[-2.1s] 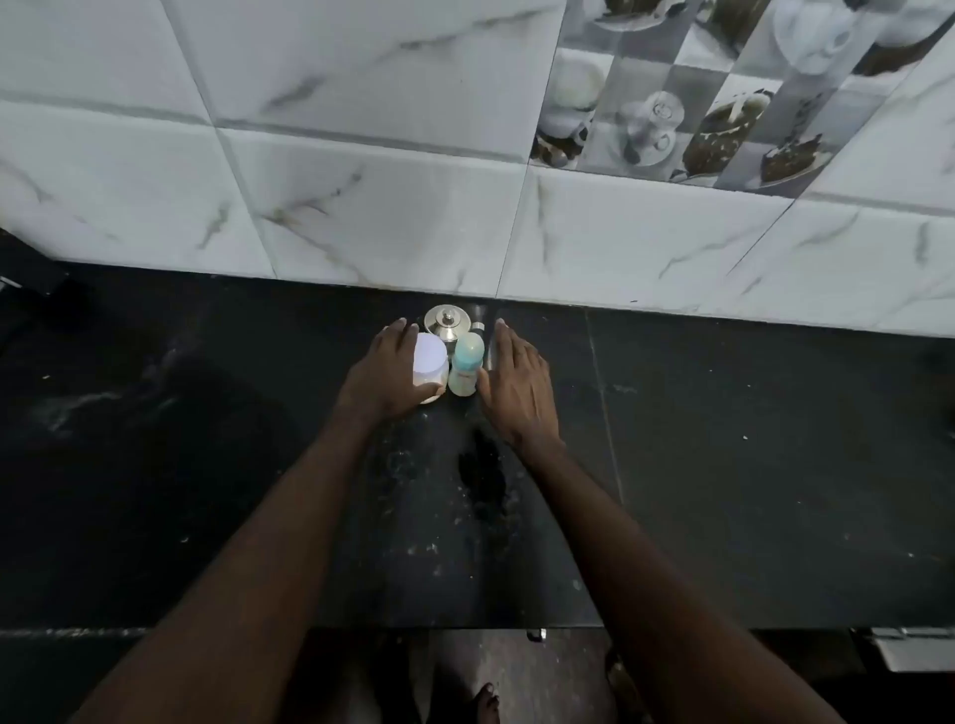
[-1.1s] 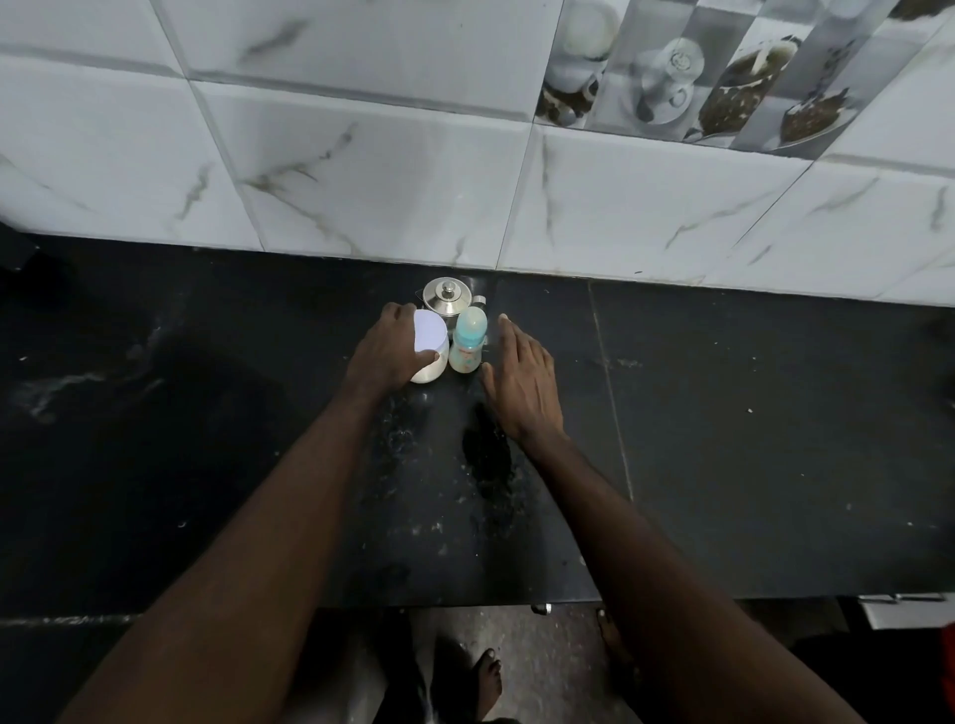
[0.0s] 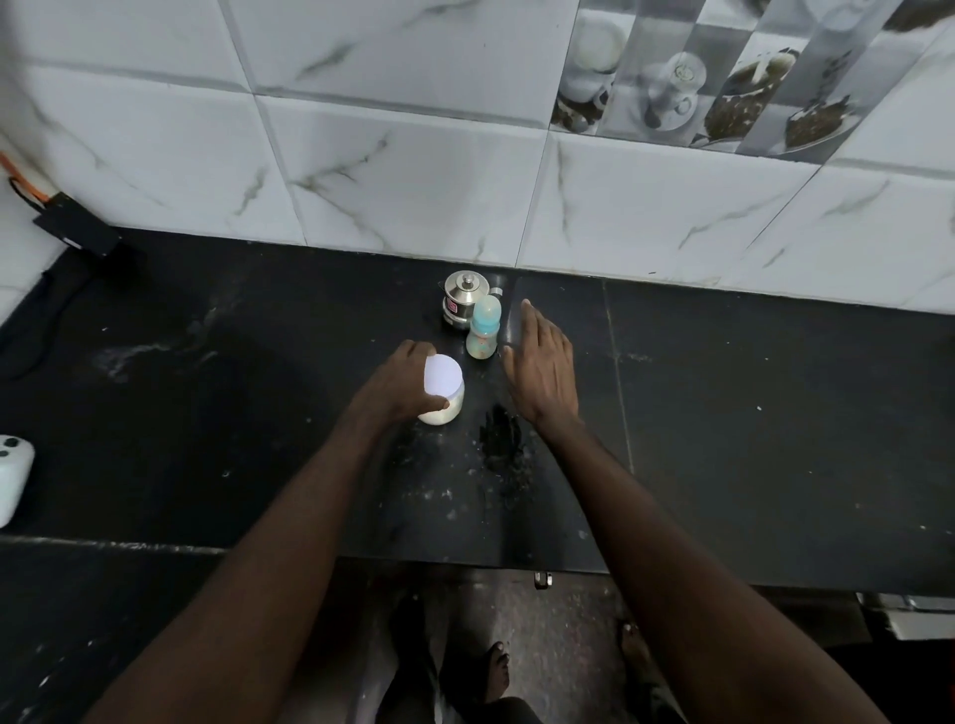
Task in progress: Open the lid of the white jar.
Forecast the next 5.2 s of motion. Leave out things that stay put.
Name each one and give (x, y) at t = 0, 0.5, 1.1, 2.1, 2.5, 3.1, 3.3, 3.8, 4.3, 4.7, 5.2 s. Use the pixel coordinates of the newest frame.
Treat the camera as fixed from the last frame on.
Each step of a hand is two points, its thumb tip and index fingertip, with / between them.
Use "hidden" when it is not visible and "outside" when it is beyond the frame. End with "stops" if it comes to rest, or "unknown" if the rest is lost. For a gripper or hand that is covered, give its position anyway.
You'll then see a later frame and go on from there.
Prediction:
white powder jar: (440, 397) (442, 417) (440, 429) (441, 432) (439, 438) (435, 439) (435, 439) (435, 439) (445, 439) stops
round lavender jar lid: (440, 375) (442, 396) (440, 406) (440, 411) (438, 417) (436, 420) (436, 420) (436, 420) (445, 418) stops
left hand: (444, 407)/(430, 356) (445, 427)/(433, 373) (443, 441)/(434, 384) (438, 444)/(433, 387) (438, 452)/(432, 391) (467, 368)/(440, 334) (475, 354)/(463, 327) (465, 359)/(460, 344) (454, 447)/(452, 391) (455, 447)/(450, 397) (460, 435)/(436, 391)
right hand: (509, 349)/(532, 307) (515, 358)/(538, 313) (516, 377)/(540, 332) (514, 382)/(538, 337) (513, 383)/(537, 338) (519, 386)/(544, 340) (522, 391)/(546, 348) (518, 444)/(533, 400) (429, 450)/(468, 380) (430, 458)/(473, 386) (428, 454)/(465, 398)

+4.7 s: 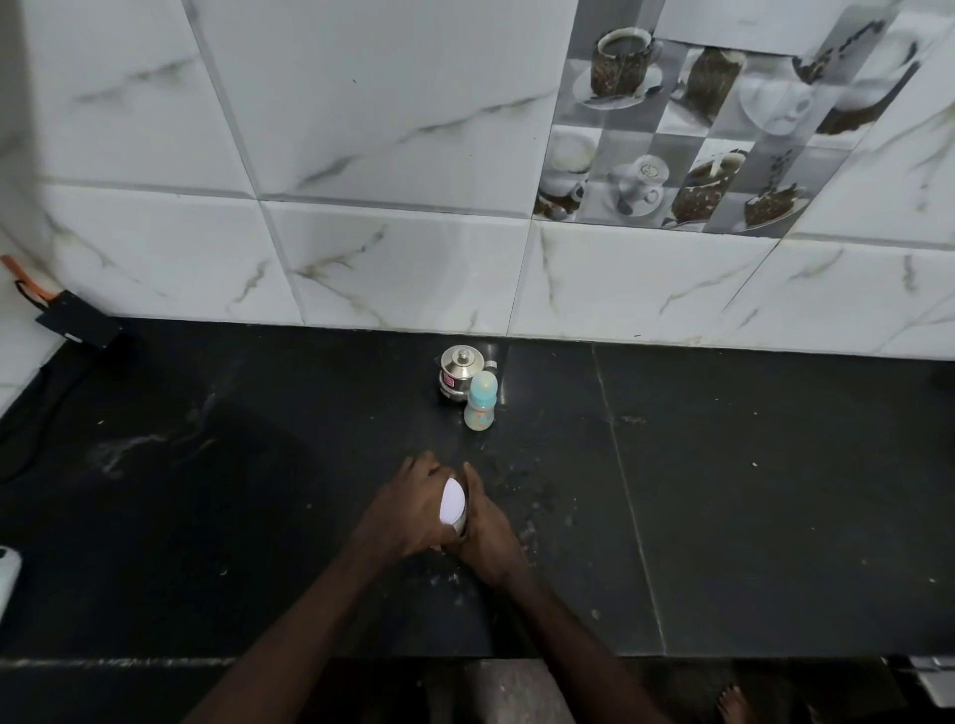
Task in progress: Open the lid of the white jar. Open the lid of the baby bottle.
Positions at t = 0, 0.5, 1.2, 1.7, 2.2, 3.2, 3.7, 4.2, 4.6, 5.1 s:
round lavender jar lid: (448, 500) (449, 497) (453, 505) (455, 498) (449, 492) (418, 570) stops
left hand: (461, 531)/(453, 478) (465, 519)/(438, 472) (469, 524)/(460, 473) (475, 516)/(456, 461) (472, 501)/(441, 452) (447, 601)/(407, 570) (462, 597)/(402, 531) (497, 420)/(472, 384) (494, 408)/(490, 368) (493, 404)/(489, 373)
right hand: (435, 544)/(475, 464) (434, 541)/(468, 477) (436, 531)/(470, 477) (435, 532)/(467, 477) (433, 534)/(466, 477) (434, 545)/(466, 475) (467, 543)/(478, 471) (522, 532)/(531, 476) (527, 523)/(546, 479) (535, 535)/(552, 482)

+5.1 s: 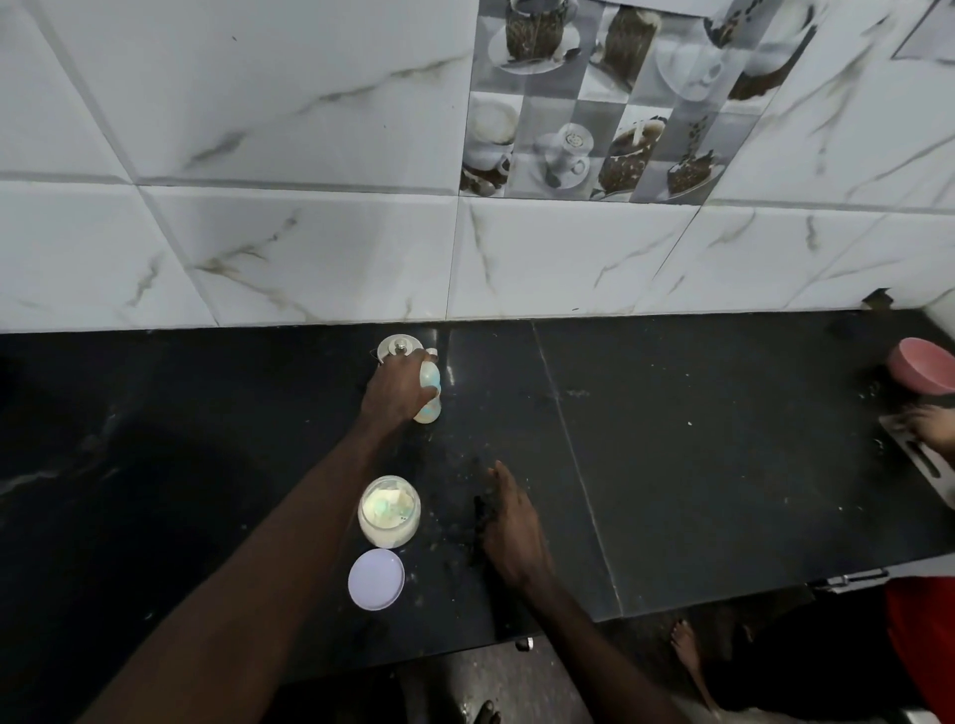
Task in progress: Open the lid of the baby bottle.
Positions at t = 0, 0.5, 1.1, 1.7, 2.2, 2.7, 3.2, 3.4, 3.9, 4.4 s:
clear baby bottle: (428, 405) (442, 429) (457, 471) (470, 509) stops
clear bottle cap: (430, 373) (444, 396) (460, 442) (473, 484) (472, 482) (470, 486) (470, 490) (479, 484) (529, 477) (525, 484)
teal bottle ring with nipple: (431, 385) (444, 409) (458, 454) (471, 493) (472, 492) (470, 495) (470, 497) (468, 496) stops
left hand: (435, 394)/(428, 363) (451, 420)/(444, 391) (462, 469)/(466, 428) (479, 503)/(472, 448) (469, 508)/(457, 456) (474, 495)/(470, 486) (475, 501)/(465, 479) (484, 507)/(465, 480) (485, 510)/(459, 474) (486, 512)/(459, 473)
right hand: (489, 523)/(503, 468) (489, 517)/(499, 466) (477, 504)/(499, 461) (487, 493)/(499, 451) (468, 504)/(474, 467) (472, 511)/(466, 474) (471, 508)/(459, 476) (483, 499)/(465, 470) (521, 489)/(539, 474) (520, 499)/(529, 482)

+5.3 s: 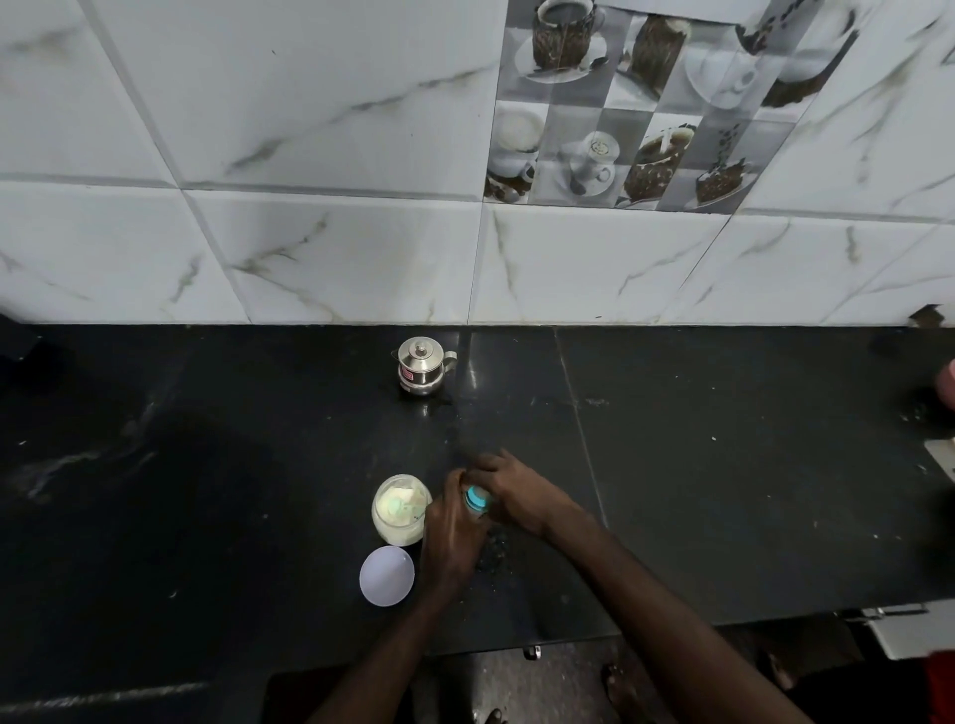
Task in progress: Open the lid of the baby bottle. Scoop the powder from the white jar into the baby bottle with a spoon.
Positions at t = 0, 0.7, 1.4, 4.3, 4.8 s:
clear baby bottle: (476, 512) (476, 511) (478, 498) (469, 493) (469, 493)
teal bottle ring with nipple: (477, 497) (476, 497) (508, 490) (498, 495) (498, 495)
left hand: (485, 509)/(472, 478) (486, 505)/(471, 473) (492, 503)/(476, 475) (407, 549)/(396, 496) (408, 543)/(408, 492)
right hand: (488, 509)/(471, 478) (487, 505)/(462, 467) (500, 510)/(519, 505) (407, 498)/(410, 499) (423, 499)/(428, 503)

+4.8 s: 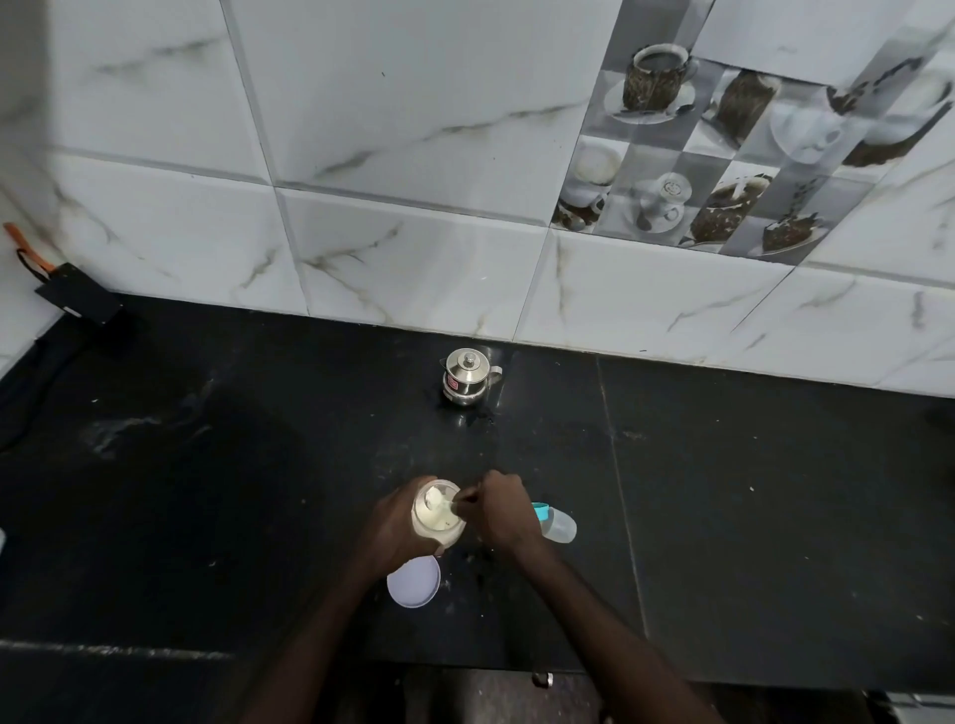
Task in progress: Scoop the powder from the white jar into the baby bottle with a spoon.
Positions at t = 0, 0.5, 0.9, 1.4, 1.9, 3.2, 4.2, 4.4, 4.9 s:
small pale green scoop: (445, 505) (447, 510) (446, 501) (465, 500) (529, 507) (515, 498) (516, 501) (519, 510) (525, 505)
left hand: (444, 548)/(449, 498) (442, 549)/(448, 501) (444, 548)/(448, 497) (453, 560)/(424, 460) (514, 534)/(511, 448) (503, 522)/(517, 459) (505, 529)/(515, 470) (505, 527)/(516, 470) (507, 526)/(521, 462)
right hand: (460, 507)/(463, 512) (464, 513)/(467, 522) (462, 512)/(458, 515) (481, 519)/(476, 522) (548, 525)/(543, 528) (524, 535)/(527, 520) (536, 514)/(520, 511) (538, 515)/(523, 512) (554, 516)/(549, 510)

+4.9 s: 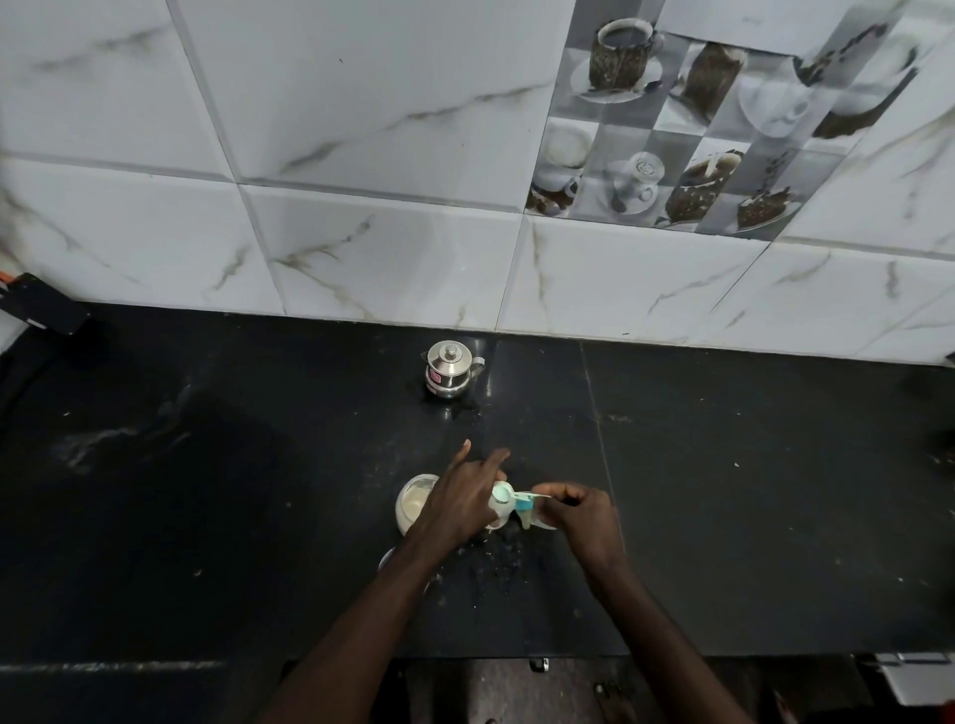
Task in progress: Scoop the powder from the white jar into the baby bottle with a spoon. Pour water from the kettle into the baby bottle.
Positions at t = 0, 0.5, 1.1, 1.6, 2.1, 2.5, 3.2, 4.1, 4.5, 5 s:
small pale green scoop: (512, 494) (494, 475) (424, 504) (424, 511) (424, 511) (424, 511) (424, 511) (424, 511) hidden hidden
small steel kettle: (449, 369) (449, 369) (449, 369) (449, 369) (449, 369) (449, 369) (455, 379) (511, 416) (524, 425) (528, 435)
left hand: (495, 517)/(506, 452) (457, 464)/(460, 430) (414, 472)/(427, 466) (413, 463)/(425, 463) (426, 454)/(434, 447) (442, 443)/(447, 432) (445, 426)/(415, 389) (513, 417)/(494, 384) (528, 436)/(510, 405) (532, 454)/(512, 419)
right hand: (541, 504)/(535, 498) (522, 497)/(517, 489) (441, 537)/(436, 531) (455, 489)/(454, 499) (529, 446)/(524, 432) (486, 373)/(486, 351) (485, 388)/(478, 374) (540, 404)/(530, 393) (549, 402)/(535, 392) (551, 410)/(534, 402)

